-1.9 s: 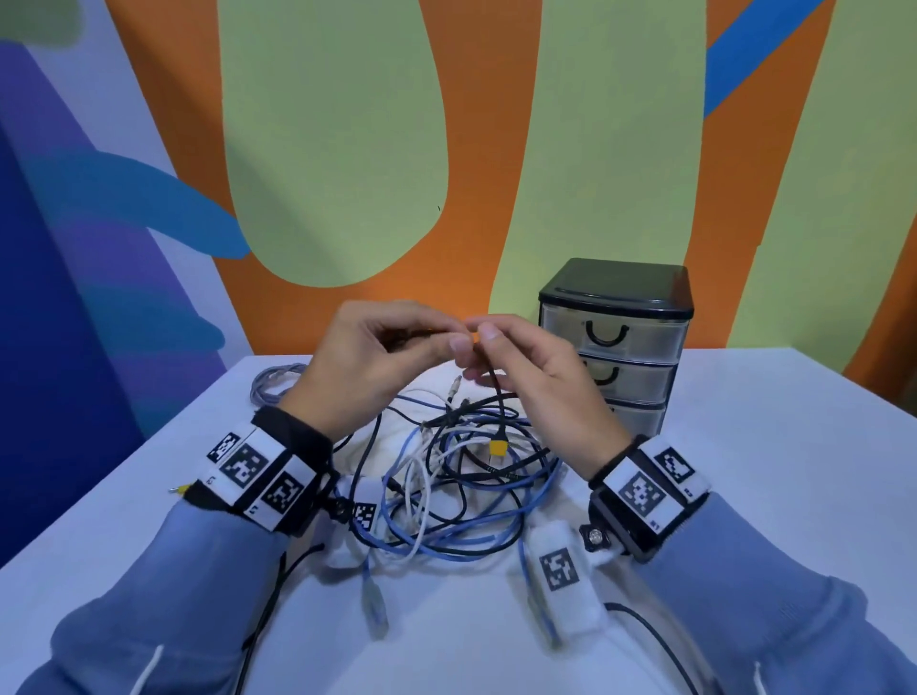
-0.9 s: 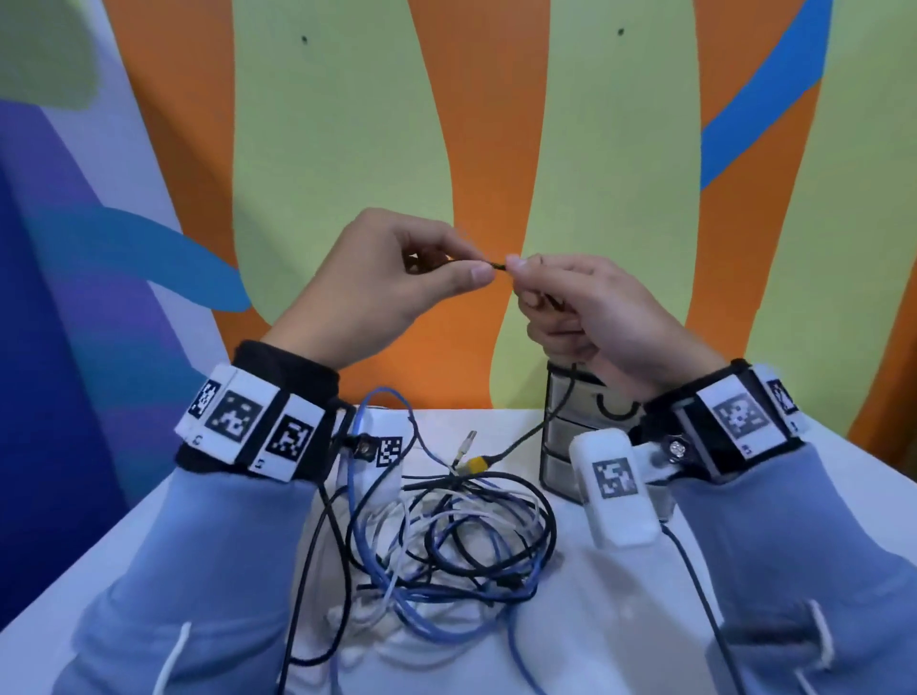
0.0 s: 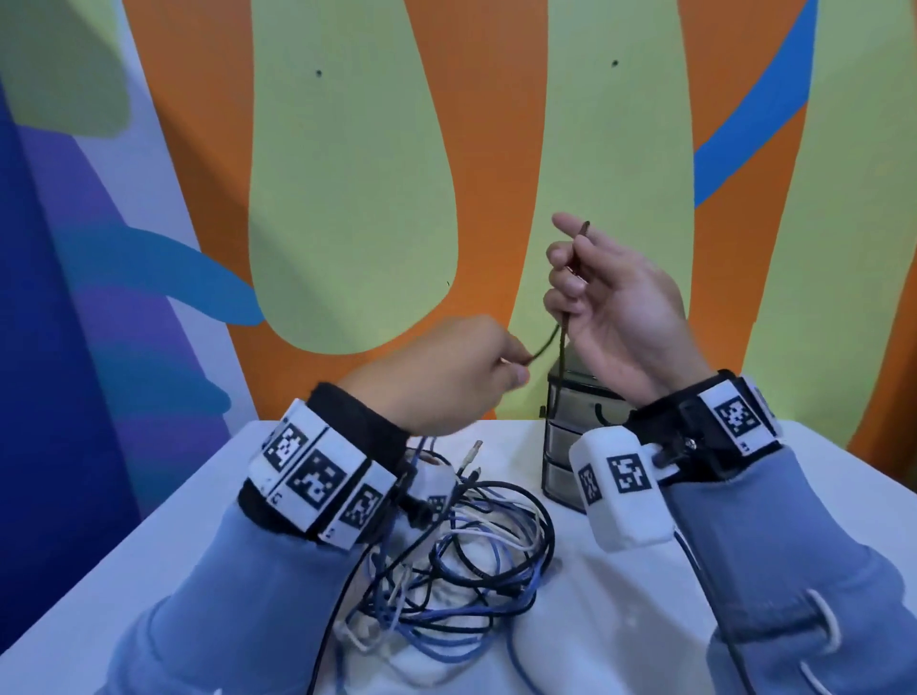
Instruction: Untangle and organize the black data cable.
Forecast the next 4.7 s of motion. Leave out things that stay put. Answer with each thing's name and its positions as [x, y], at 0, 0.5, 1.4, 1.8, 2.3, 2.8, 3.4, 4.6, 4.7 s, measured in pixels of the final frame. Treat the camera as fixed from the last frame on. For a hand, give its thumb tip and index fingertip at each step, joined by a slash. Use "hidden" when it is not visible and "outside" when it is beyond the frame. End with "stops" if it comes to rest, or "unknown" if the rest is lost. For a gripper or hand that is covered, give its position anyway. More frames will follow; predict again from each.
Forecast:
black braided cable with yellow plugs: [565, 308] [565, 317] [573, 294] [510, 304] [507, 288] [514, 294] [521, 291] [563, 285] [554, 284]
left hand: [519, 367]/[507, 387] [544, 295]/[526, 328] [563, 372]/[544, 394] [476, 244]/[461, 263] [488, 251]/[492, 257] [507, 301]/[501, 232] [474, 232]/[494, 244] [558, 314]/[550, 320] [561, 317]/[574, 309]
right hand: [579, 245]/[554, 225] [546, 246]/[513, 250] [571, 238]/[558, 207] [516, 276]/[485, 310] [547, 236]/[547, 274] [541, 241]/[525, 284] [547, 257]/[538, 279] [556, 240]/[531, 229] [549, 238]/[528, 232]

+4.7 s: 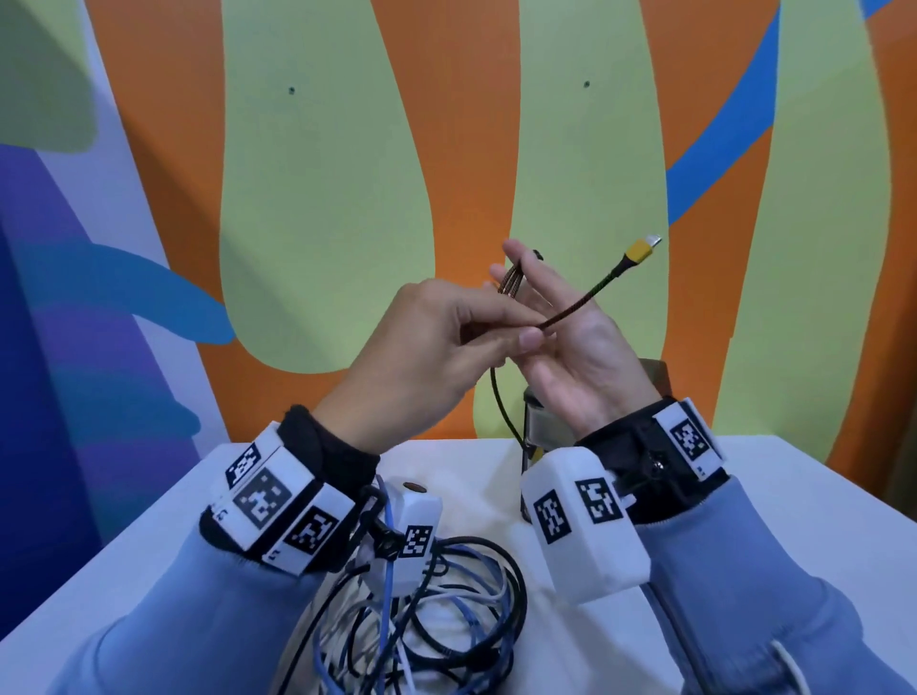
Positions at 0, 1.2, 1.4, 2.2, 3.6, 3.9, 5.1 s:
black braided cable with yellow plugs: [524, 304] [480, 305] [476, 305] [436, 343] [465, 455] [447, 473] [486, 445]
left hand: [530, 337]/[544, 330] [435, 270]/[449, 284] [416, 245]/[431, 254] [429, 244]/[410, 230] [449, 423]/[465, 400] [464, 439]/[459, 414] [474, 496]/[474, 473]
right hand: [519, 256]/[498, 251] [517, 262]/[510, 270] [518, 257]/[511, 268] [457, 281]/[450, 317] [486, 389]/[467, 422] [469, 405]/[460, 443] [527, 383]/[512, 411]

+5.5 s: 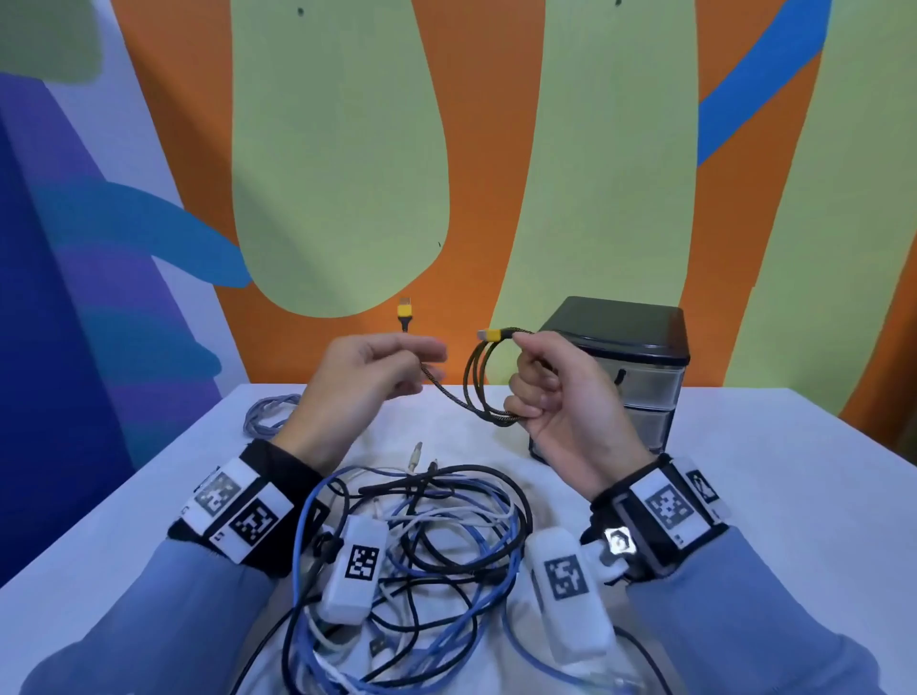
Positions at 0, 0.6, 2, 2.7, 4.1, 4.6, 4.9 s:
black braided cable with yellow plugs: [490, 378] [481, 399] [472, 407] [448, 408] [441, 428] [437, 393] [448, 402]
left hand: [409, 371]/[440, 357] [482, 403]/[483, 390] [483, 423]/[471, 412] [443, 387]/[467, 361] [446, 410]/[436, 391] [413, 360]/[420, 351] [442, 373]/[442, 361]
right hand: [517, 342]/[552, 362] [515, 338]/[519, 383] [485, 350]/[475, 381] [471, 359]/[445, 374] [446, 392]/[440, 401] [476, 365]/[454, 368] [478, 359]/[448, 369]

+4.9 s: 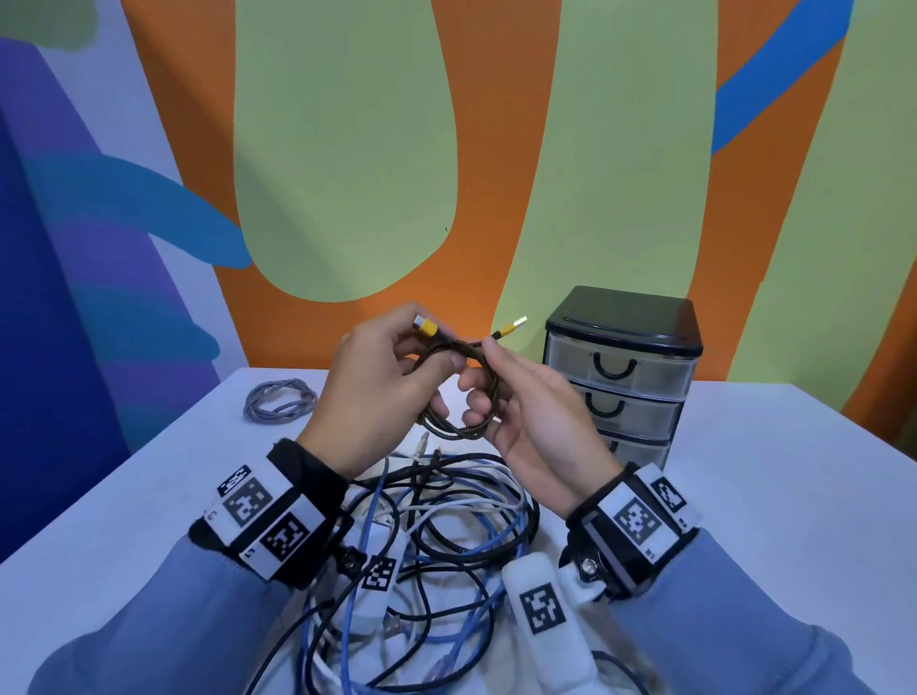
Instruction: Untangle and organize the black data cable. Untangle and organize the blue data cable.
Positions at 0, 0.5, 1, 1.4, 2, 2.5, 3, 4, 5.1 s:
black braided cable with yellow plugs: [457, 388] [466, 386] [455, 387] [463, 399] [437, 379] [425, 385] [455, 382] [358, 328] hidden
tangle of blue, white and black cables: [427, 559] [427, 559] [427, 559] [427, 559] [427, 559] [427, 559] [427, 559] [427, 559] [408, 560]
left hand: [452, 358]/[452, 346] [450, 345]/[450, 351] [442, 343]/[429, 347] [453, 364]/[433, 365] [429, 332]/[424, 333] [412, 323]/[403, 328] [413, 348]/[400, 340] [337, 312]/[326, 312] [413, 428]/[401, 434]
right hand: [489, 345]/[457, 355] [499, 338]/[472, 330] [479, 374]/[472, 344] [491, 380]/[478, 347] [470, 390]/[447, 367] [458, 391]/[440, 379] [492, 372]/[472, 363] [460, 488]/[455, 479] [515, 367]/[502, 373]

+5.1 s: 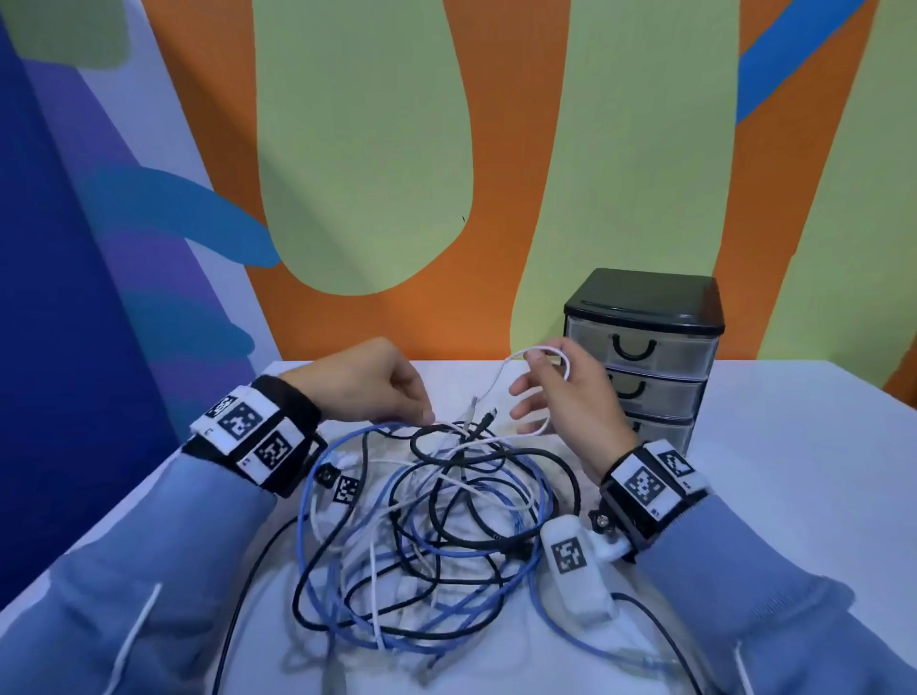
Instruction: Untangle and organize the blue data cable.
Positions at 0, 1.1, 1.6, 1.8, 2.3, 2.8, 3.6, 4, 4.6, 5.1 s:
tangle of blue, white and black cables: [433, 530] [399, 464] [379, 491] [379, 500] [309, 513] [353, 514] [206, 565] [424, 462] [427, 450] [387, 478]
left hand: [436, 413]/[425, 419] [334, 284]/[330, 269] [434, 362]/[438, 324] [438, 376]/[454, 327] [337, 259]/[332, 327] [371, 275]/[353, 342] [290, 257]/[362, 307] [389, 300]/[397, 331] [431, 358]/[426, 364] [446, 396]/[442, 396]
right hand: [533, 352]/[522, 358] [508, 354]/[508, 337] [473, 360]/[471, 329] [497, 340]/[483, 354] [530, 319]/[528, 337] [531, 339]/[526, 344] [462, 374]/[453, 396] [567, 293]/[556, 301] [588, 289]/[578, 286] [457, 390]/[505, 314]

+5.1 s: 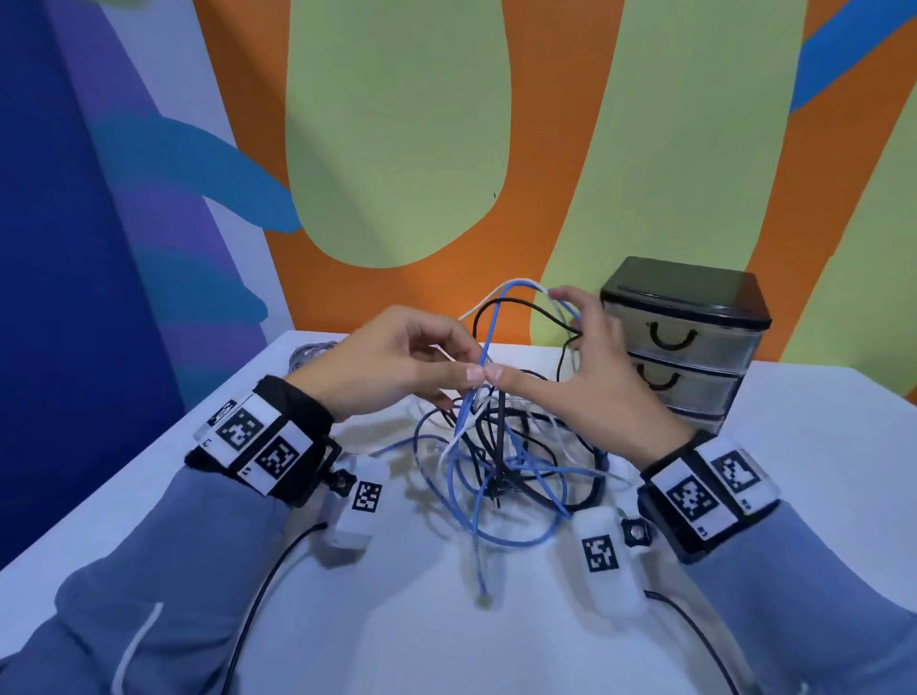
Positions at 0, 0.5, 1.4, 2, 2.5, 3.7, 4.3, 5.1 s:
tangle of blue, white and black cables: [502, 437] [503, 439] [533, 363] [494, 389] [459, 407] [552, 365] [527, 375] [526, 368]
left hand: [481, 373]/[475, 373] [488, 356]/[488, 352] [450, 318]/[452, 340] [398, 297]/[407, 315] [421, 301]/[421, 317] [469, 383]/[472, 380] [499, 385]/[503, 352] [321, 219]/[347, 211]
right hand: [493, 367]/[544, 293] [483, 408]/[491, 322] [579, 314]/[580, 280] [513, 328]/[577, 312] [430, 486]/[449, 386] [574, 316]/[603, 318] [540, 316]/[546, 309] [587, 343]/[583, 328]

